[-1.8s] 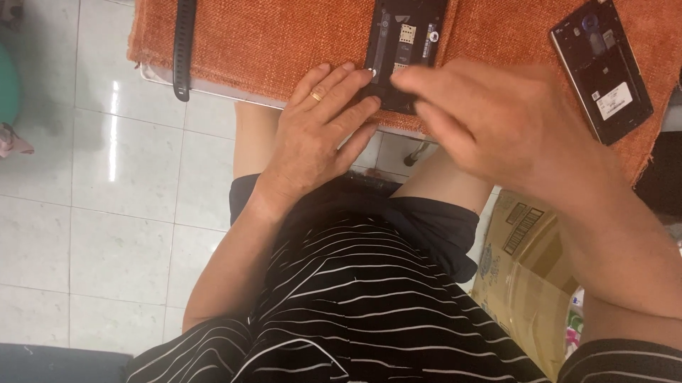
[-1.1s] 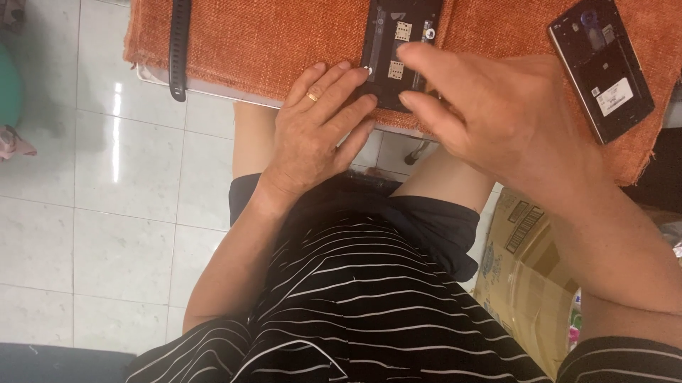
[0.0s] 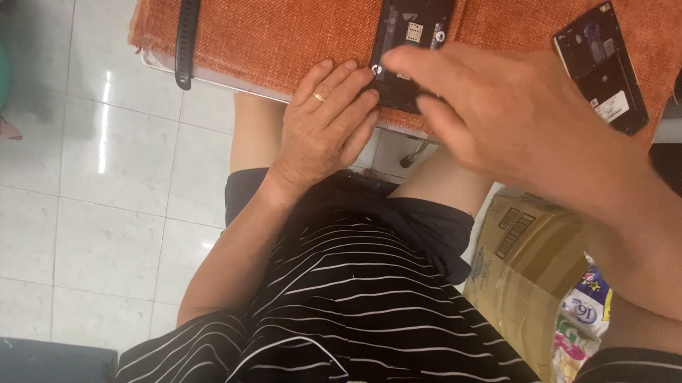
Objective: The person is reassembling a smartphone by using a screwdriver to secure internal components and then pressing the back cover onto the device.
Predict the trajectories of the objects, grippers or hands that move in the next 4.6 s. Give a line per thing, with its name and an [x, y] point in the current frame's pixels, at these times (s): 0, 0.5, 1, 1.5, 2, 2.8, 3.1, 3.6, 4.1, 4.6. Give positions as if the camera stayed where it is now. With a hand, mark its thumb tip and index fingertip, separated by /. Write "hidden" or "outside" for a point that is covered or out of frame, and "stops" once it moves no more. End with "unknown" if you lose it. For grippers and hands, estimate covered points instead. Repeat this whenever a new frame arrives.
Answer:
small black screwdriver: hidden hidden [442, 87] [437, 95] [431, 103] [438, 81] [432, 89] [437, 76] [432, 94] [423, 103]
right hand: [431, 88]/[398, 68] [421, 98]/[396, 72] [425, 94]/[394, 66] [422, 108]/[399, 80] [440, 105]/[416, 89] [426, 88]/[400, 67] [425, 84]/[394, 69] [426, 90]/[406, 65] [425, 101]/[400, 75] [427, 107]/[398, 82]

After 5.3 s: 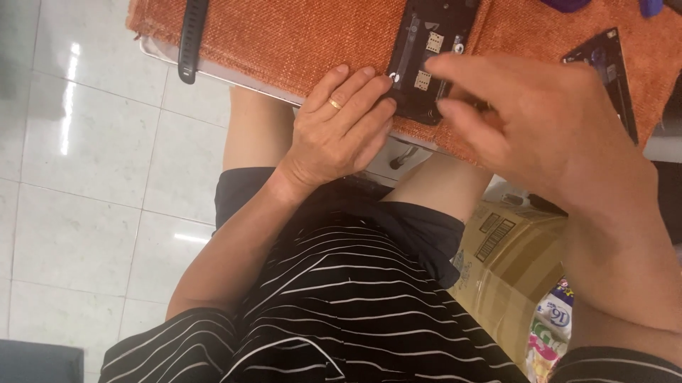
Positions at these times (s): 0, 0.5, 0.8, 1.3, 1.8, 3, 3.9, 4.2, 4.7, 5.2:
small black screwdriver: [460, 96] [451, 111] [455, 100] [445, 121] [456, 116] [466, 115] [447, 122] [439, 124] [440, 123] [474, 113]
right hand: [447, 107]/[427, 82] [449, 118]/[430, 96] [447, 112]/[430, 91] [453, 127]/[422, 96] [456, 118]/[446, 115] [470, 122]/[432, 75] [448, 129]/[423, 100] [444, 136]/[419, 103] [451, 130]/[424, 105] [447, 112]/[436, 82]

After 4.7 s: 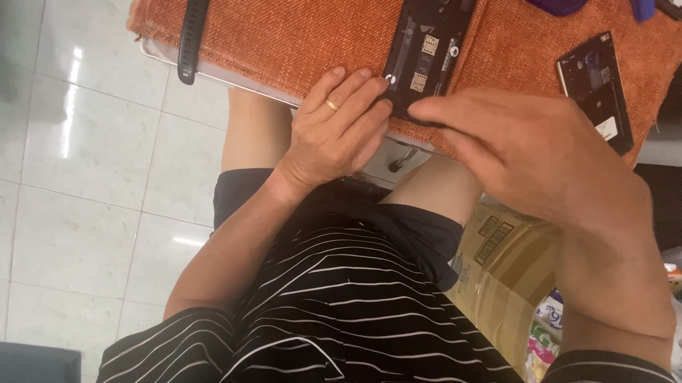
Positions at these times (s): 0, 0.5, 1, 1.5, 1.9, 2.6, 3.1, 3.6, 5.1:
small black screwdriver: [435, 124] [468, 115] [459, 123] [468, 127] [484, 96] [470, 109] [462, 112] [465, 116] [446, 125]
right hand: [446, 132]/[418, 107] [442, 114]/[430, 85] [453, 129]/[436, 100] [465, 135]/[453, 114] [455, 100]/[439, 83] [443, 110]/[431, 85] [439, 109]/[427, 89] [446, 112]/[425, 82] [440, 132]/[442, 136]

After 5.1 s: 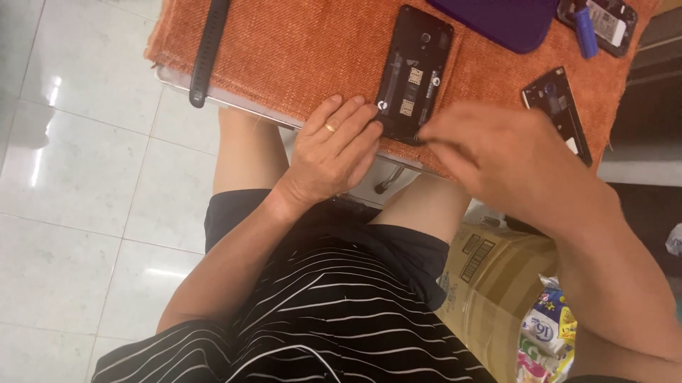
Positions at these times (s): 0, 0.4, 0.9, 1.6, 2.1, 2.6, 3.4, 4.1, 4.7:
right hand: [430, 148]/[431, 151] [424, 156]/[400, 123] [428, 139]/[412, 98] [418, 145]/[394, 114] [413, 134]/[417, 103] [432, 138]/[420, 119] [442, 133]/[431, 113] [438, 137]/[415, 118] [435, 132]/[418, 109]

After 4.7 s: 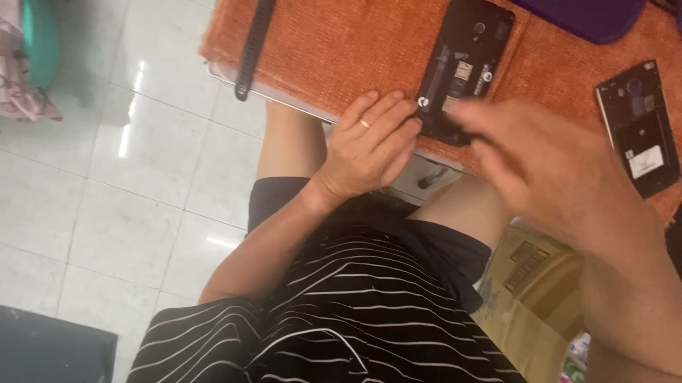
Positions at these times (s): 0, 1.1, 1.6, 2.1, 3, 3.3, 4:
right hand: [475, 136]/[457, 111] [476, 132]/[458, 120] [472, 142]/[462, 126] [472, 149]/[455, 125] [470, 132]/[455, 112] [469, 128]/[464, 106] [458, 141]/[448, 107]

